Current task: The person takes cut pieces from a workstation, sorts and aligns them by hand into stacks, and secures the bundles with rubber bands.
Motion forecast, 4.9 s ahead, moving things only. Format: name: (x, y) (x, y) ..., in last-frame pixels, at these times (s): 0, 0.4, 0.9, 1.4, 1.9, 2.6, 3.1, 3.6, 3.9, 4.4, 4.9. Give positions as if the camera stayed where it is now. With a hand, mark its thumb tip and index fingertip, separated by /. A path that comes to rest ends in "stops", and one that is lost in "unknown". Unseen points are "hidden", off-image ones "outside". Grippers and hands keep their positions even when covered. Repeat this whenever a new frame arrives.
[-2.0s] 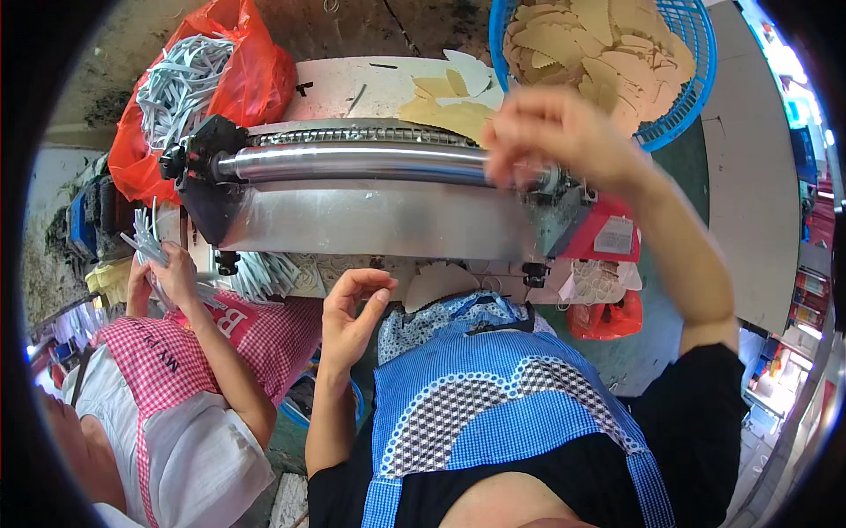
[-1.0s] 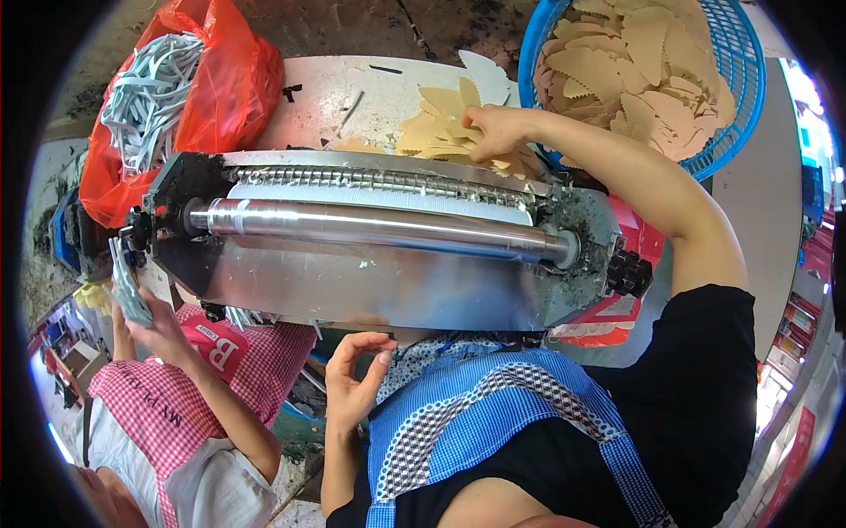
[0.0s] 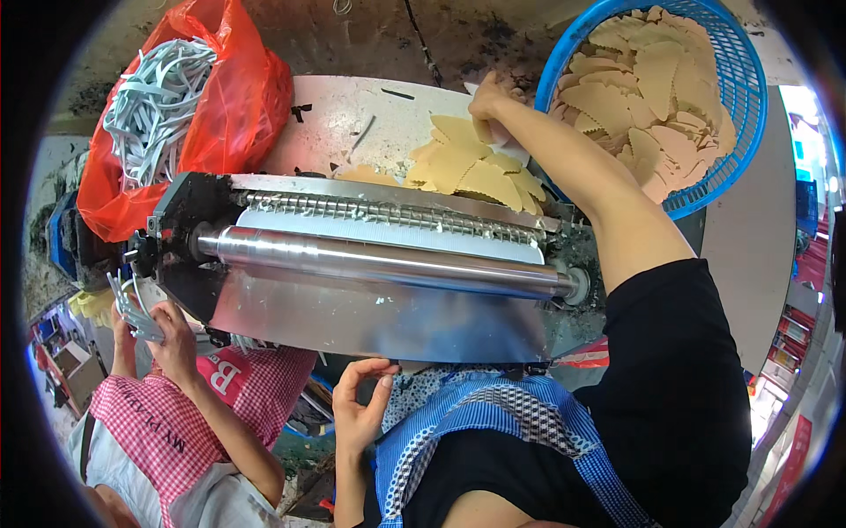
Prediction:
white scalloped cut pieces: (492, 116) (486, 115) (493, 125) (476, 90) (481, 95) (457, 58) (447, 14) (435, 69) (447, 119) (464, 154) hidden
tan scalloped cut piece: hidden hidden hidden hidden hidden (454, 93) (377, 90) (395, 62) (431, 121) hidden hidden
left hand: (388, 378)/(383, 363) (385, 374)/(380, 359) (387, 370)/(383, 358) (389, 377)/(384, 362) (448, 185)/(449, 173) (466, 117)/(446, 133) (389, 97)/(386, 103) (437, 74)/(425, 60) (390, 79)/(310, 33) (408, 380)/(402, 365) (419, 341)/(409, 316)
right hand: (479, 109)/(498, 79) (478, 97)/(480, 99) (506, 118)/(498, 114) (495, 85)/(483, 78) (491, 80)/(474, 73) (474, 48)/(461, 42) (491, 5)/(488, 0) (470, 55)/(460, 44) (462, 107)/(452, 98) (487, 126)/(483, 121) (515, 433)/(515, 427)

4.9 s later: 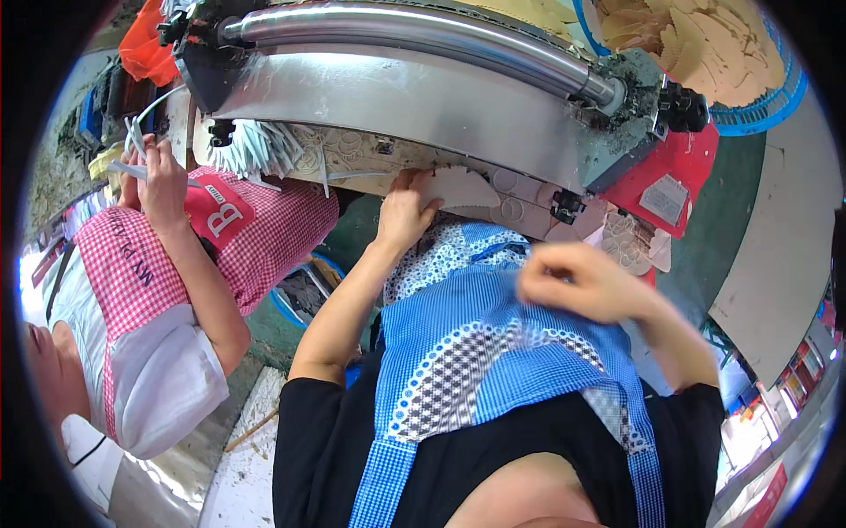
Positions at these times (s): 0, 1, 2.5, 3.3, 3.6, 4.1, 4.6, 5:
stack of tan scalloped cut pieces: (460, 190) (459, 196) (467, 195) (466, 266) (454, 276) (451, 274) (495, 251) (479, 259)
tan scalloped cut piece: hidden hidden hidden hidden hidden hidden (510, 224) (494, 179)
left hand: (437, 202)/(428, 171) (433, 213)/(425, 191) (446, 201)/(413, 198) (457, 316)/(462, 262) (485, 309)/(473, 252) (469, 290)/(461, 242) (471, 258)/(468, 218) (451, 250)/(455, 233)
right hand: (533, 294)/(534, 292) (480, 206)/(490, 185) (487, 225)/(491, 203) (555, 254)/(546, 225) (470, 328)/(507, 258) (506, 291)/(521, 241) (563, 225)/(550, 226) (542, 208)/(537, 214)

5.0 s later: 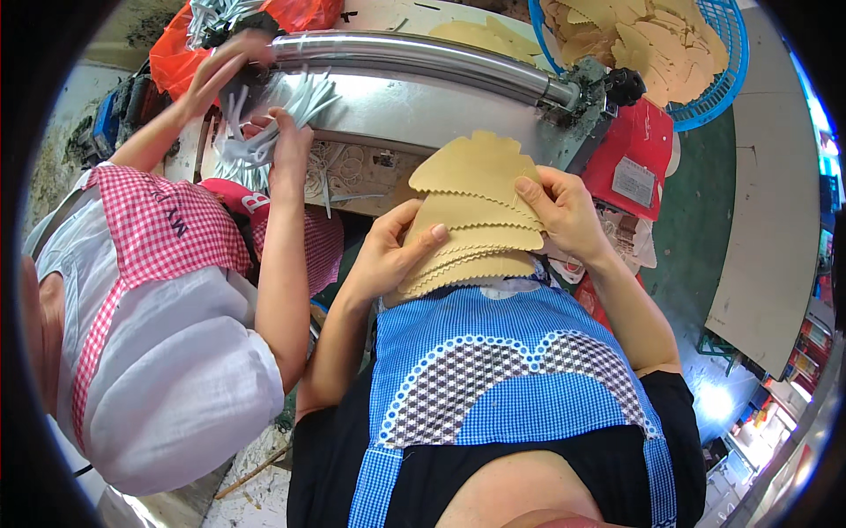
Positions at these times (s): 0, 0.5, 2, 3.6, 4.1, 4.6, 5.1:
stack of tan scalloped cut pieces: (469, 238) (435, 232) (458, 256) (465, 276) (462, 271) (466, 257) (456, 265)
tan scalloped cut piece: (476, 169) (499, 109) hidden hidden hidden hidden hidden
white scalloped cut piece: hidden hidden hidden (464, 218) (446, 210) (499, 125) (508, 107)
left hand: (444, 226)/(446, 219) (402, 227)/(404, 225) (430, 240)/(434, 235) (438, 241)/(445, 237) (441, 236)/(450, 247) (442, 239)/(449, 236) (429, 248)/(436, 248)
right hand: (518, 186)/(515, 197) (504, 121)/(488, 130) (541, 152)/(525, 166) (542, 147)/(528, 150) (500, 207)/(492, 173) (537, 153)/(528, 152) (502, 164)/(504, 142)

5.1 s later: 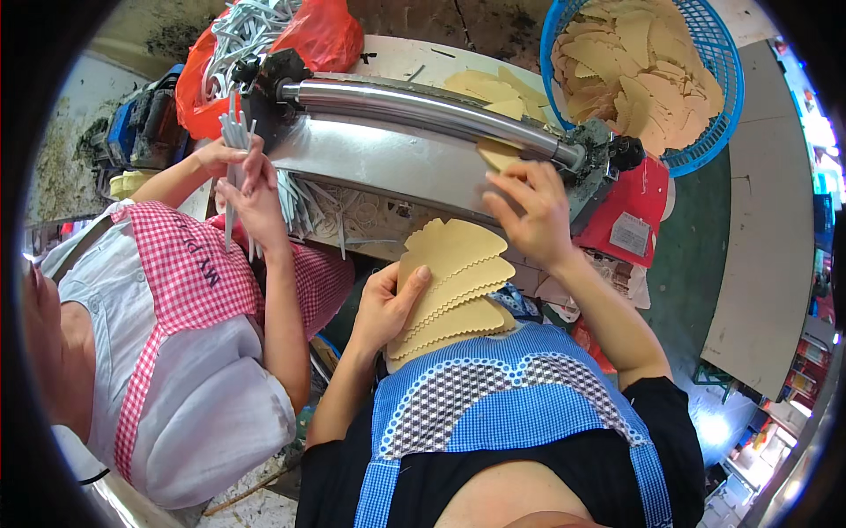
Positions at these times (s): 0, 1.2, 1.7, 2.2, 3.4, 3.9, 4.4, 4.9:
stack of tan scalloped cut pieces: (449, 288) (452, 284) (458, 259) (459, 265) (439, 247) (445, 260) (447, 288) (423, 281)
tan scalloped cut piece: hidden hidden hidden hidden hidden (449, 207) (419, 248) (482, 147)
left hand: (426, 272)/(432, 272) (449, 267)/(440, 267) (456, 262)/(441, 255) (454, 257)/(439, 250) (432, 237)/(423, 216) (426, 238)/(427, 226) (459, 265)/(451, 239) (397, 261)/(403, 254)
right hand: (493, 199)/(495, 179) (526, 174)/(511, 174) (488, 225)/(493, 232) (481, 215)/(474, 209) (474, 213)/(481, 216) (487, 211)/(494, 219) (477, 222)/(473, 244) (523, 162)/(505, 167)

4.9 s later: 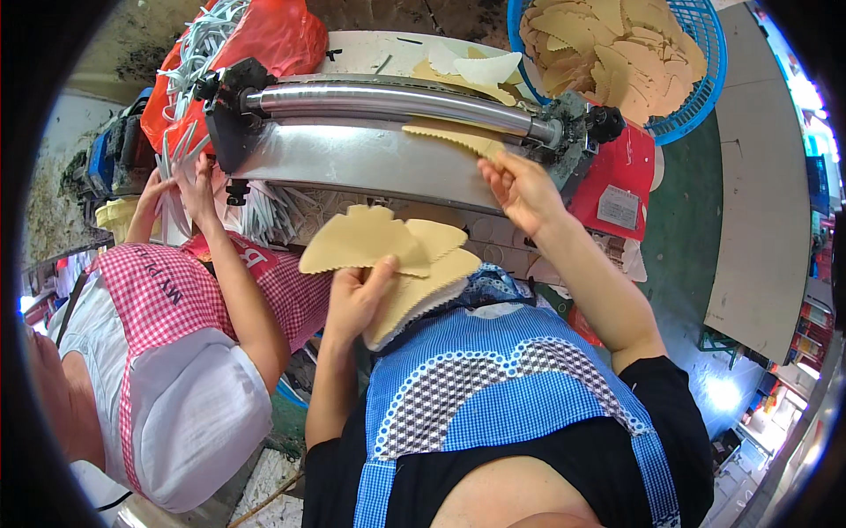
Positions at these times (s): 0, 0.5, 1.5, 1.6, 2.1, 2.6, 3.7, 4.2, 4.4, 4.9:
white scalloped cut piece: (486, 69) (486, 69) (460, 45) (449, 57) (454, 55) hidden hidden hidden hidden hidden
tan scalloped cut piece: (362, 242) (462, 181) hidden hidden hidden hidden hidden hidden hidden hidden
tan scalloped cut piece: hidden hidden hidden hidden hidden hidden (412, 254) (409, 210) (398, 235) (477, 128)
left hand: (388, 261)/(394, 253) (409, 282)/(399, 278) (407, 290)/(398, 288) (406, 288)/(397, 287) (392, 290)/(383, 288) (399, 294)/(389, 293) (411, 295)/(403, 273) (401, 261)/(395, 226) (404, 289)/(389, 256) (386, 260)/(382, 241)
right hand: (504, 147)/(486, 155) (503, 190)/(497, 198) (464, 42)/(471, 48) (453, 60)/(460, 65) (464, 63)/(460, 56) (443, 91)/(464, 100) (478, 37)/(493, 49) (437, 194)/(453, 206) (443, 218)/(464, 234) (510, 154)/(502, 155)

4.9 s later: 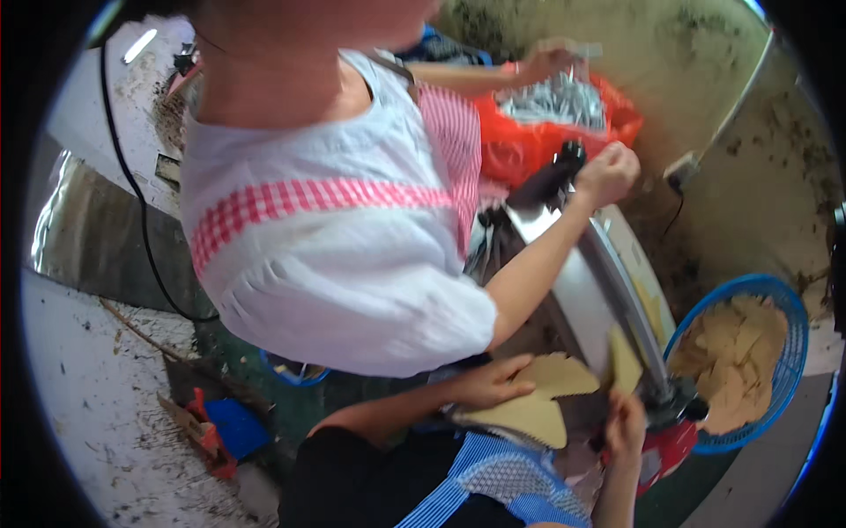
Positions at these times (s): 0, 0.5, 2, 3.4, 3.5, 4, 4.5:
stack of tan scalloped cut pieces: (518, 409) (513, 421) (534, 401) (550, 398) (550, 394) (547, 408) (528, 399)
tan scalloped cut piece: (558, 376) (598, 393) hidden hidden hidden hidden hidden
tan scalloped cut piece: hidden hidden hidden (561, 384) (561, 383) (574, 383) (599, 368)
left hand: (533, 384)/(532, 369) (522, 411)/(526, 395) (542, 387)/(541, 372) (556, 382)/(560, 356) (563, 383)/(567, 360) (561, 396)/(558, 387) (539, 381)/(540, 373)
right hand: (624, 390)/(620, 386) (615, 420)/(603, 412) (615, 398)/(604, 394) (609, 383)/(603, 376) (592, 388)/(595, 376) (595, 396)/(589, 407) (612, 391)/(595, 394)

